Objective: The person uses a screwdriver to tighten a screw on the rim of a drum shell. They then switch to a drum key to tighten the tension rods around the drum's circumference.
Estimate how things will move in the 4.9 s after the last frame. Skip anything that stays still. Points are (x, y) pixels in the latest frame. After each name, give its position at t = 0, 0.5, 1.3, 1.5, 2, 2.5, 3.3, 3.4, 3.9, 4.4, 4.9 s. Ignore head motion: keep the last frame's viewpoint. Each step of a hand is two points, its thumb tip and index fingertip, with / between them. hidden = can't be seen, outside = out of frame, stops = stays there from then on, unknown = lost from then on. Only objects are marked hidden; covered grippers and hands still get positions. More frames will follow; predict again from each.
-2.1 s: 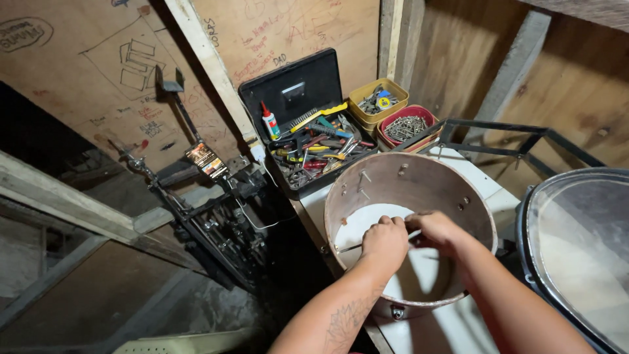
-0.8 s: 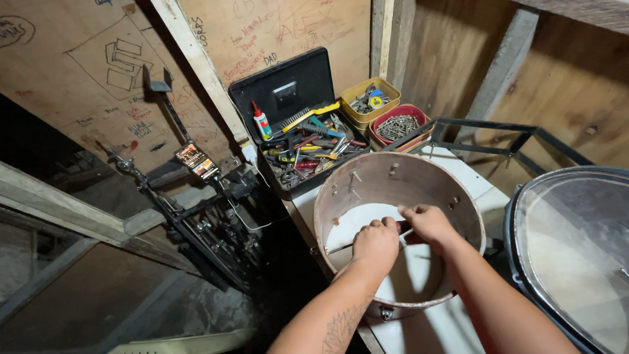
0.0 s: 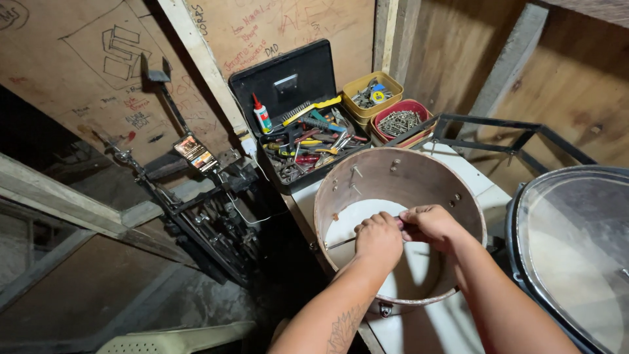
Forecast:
left hand: (393, 229)/(381, 216) (395, 226)/(385, 220) (395, 232)/(380, 212) (401, 234)/(395, 209) (392, 230)/(389, 210) (391, 237)/(381, 213) (399, 228)/(392, 220) (398, 228)/(392, 223) (394, 232)/(392, 214) (400, 236)/(389, 214) (397, 227)/(385, 214)
right hand: (401, 215)/(399, 220) (398, 209)/(400, 232) (400, 213)/(398, 218) (398, 208)/(402, 225) (399, 210)/(405, 228) (400, 219)/(401, 224) (400, 219)/(413, 244) (400, 210)/(407, 239) (405, 219)/(411, 241) (404, 219)/(411, 234) (401, 221)/(399, 223)

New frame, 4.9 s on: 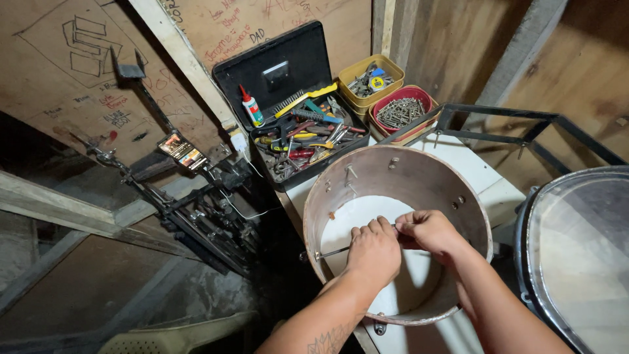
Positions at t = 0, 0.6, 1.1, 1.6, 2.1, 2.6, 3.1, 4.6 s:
red and gray handled screwdriver: (366, 243) (366, 244) (364, 244) (365, 244) (366, 244) (367, 240) (367, 239) (393, 209)
left hand: (391, 234)/(380, 218) (390, 240)/(382, 224) (388, 237)/(385, 231) (388, 238)/(385, 222) (388, 230)/(382, 228) (273, 241)/(276, 226) (296, 264)/(293, 266) (298, 273)/(299, 257)
right hand: (397, 226)/(395, 227) (399, 219)/(398, 224) (393, 213)/(401, 244) (398, 228)/(404, 241) (391, 222)/(389, 227) (393, 231)/(390, 226) (390, 223)/(392, 230) (416, 193)/(418, 216)

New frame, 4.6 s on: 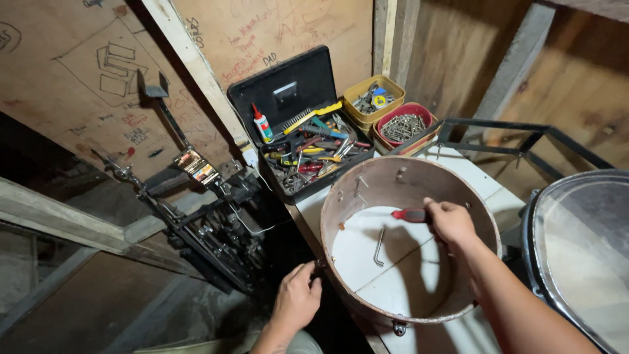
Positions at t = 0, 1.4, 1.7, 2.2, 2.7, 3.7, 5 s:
L-shaped metal socket wrench (drum key): (378, 248) hidden hidden hidden (346, 237) (350, 262) (345, 269)
left hand: (316, 280)/(316, 264) (296, 164)/(286, 152) (298, 259)/(292, 246) (301, 280)/(297, 269) (320, 276)/(318, 260) (317, 273)/(316, 269) (314, 274)/(314, 273)
right hand: (426, 199)/(430, 220) (387, 259)/(386, 248) (392, 234)/(388, 239) (364, 248)/(367, 247) (346, 241)/(353, 240) (366, 266)/(358, 263) (359, 287)/(362, 286)

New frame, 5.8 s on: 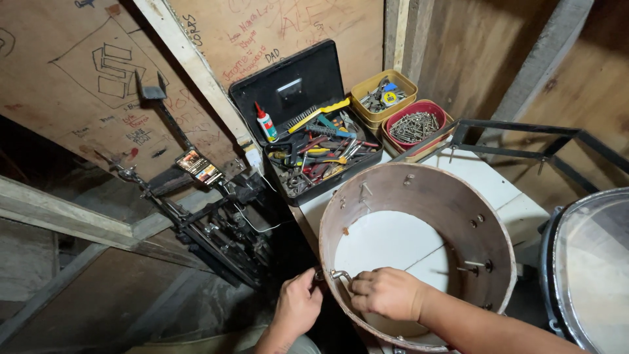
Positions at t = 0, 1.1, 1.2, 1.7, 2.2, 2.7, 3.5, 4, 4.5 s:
L-shaped metal socket wrench (drum key): (349, 281) (347, 267) (349, 261) (341, 262) (343, 279) (356, 295) (344, 274) (339, 263) (351, 293)
left hand: (315, 288)/(318, 283) (315, 287)/(316, 285) (315, 287)/(316, 284) (316, 286)/(319, 272) (317, 285)/(317, 267) (317, 285)/(318, 268) (316, 286)/(317, 269) (316, 287)/(319, 275) (317, 281)/(314, 272)
right hand: (360, 302)/(361, 301) (345, 271)/(346, 269) (342, 269)/(347, 266) (335, 245)/(341, 239) (338, 287)/(350, 290) (335, 277)/(348, 289) (347, 281)/(339, 278) (341, 277)/(343, 277) (334, 278)/(339, 283)

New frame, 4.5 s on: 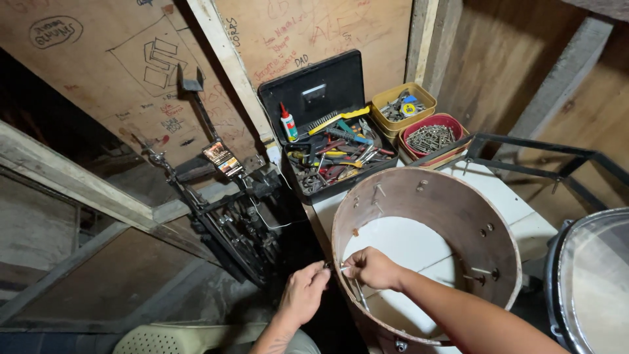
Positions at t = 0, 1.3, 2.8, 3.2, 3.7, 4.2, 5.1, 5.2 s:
L-shaped metal socket wrench (drum key): (358, 287) (353, 279) (350, 269) (362, 289) (350, 254) (359, 285) (352, 250) (350, 250)
left hand: (327, 271)/(325, 263) (367, 306)/(319, 264) stops

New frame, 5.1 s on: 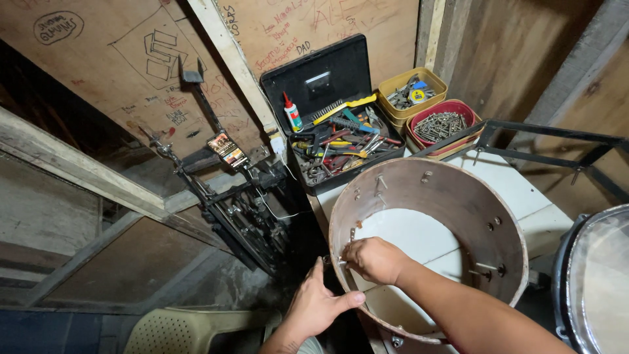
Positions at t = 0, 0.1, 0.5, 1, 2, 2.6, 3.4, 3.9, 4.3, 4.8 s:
L-shaped metal socket wrench (drum key): (352, 242) (349, 242) (347, 251) (347, 259) (357, 280) (348, 254) (346, 252) (346, 245) (348, 249) (348, 261)
right hand: (347, 264)/(345, 263) (350, 264)/(345, 261) (343, 266)/(342, 257) (345, 268)/(349, 260) (340, 263)/(346, 276) (345, 268)/(343, 262) (344, 268)/(343, 259) (342, 266)/(342, 259) (343, 266)/(348, 265) (341, 269)/(343, 261)

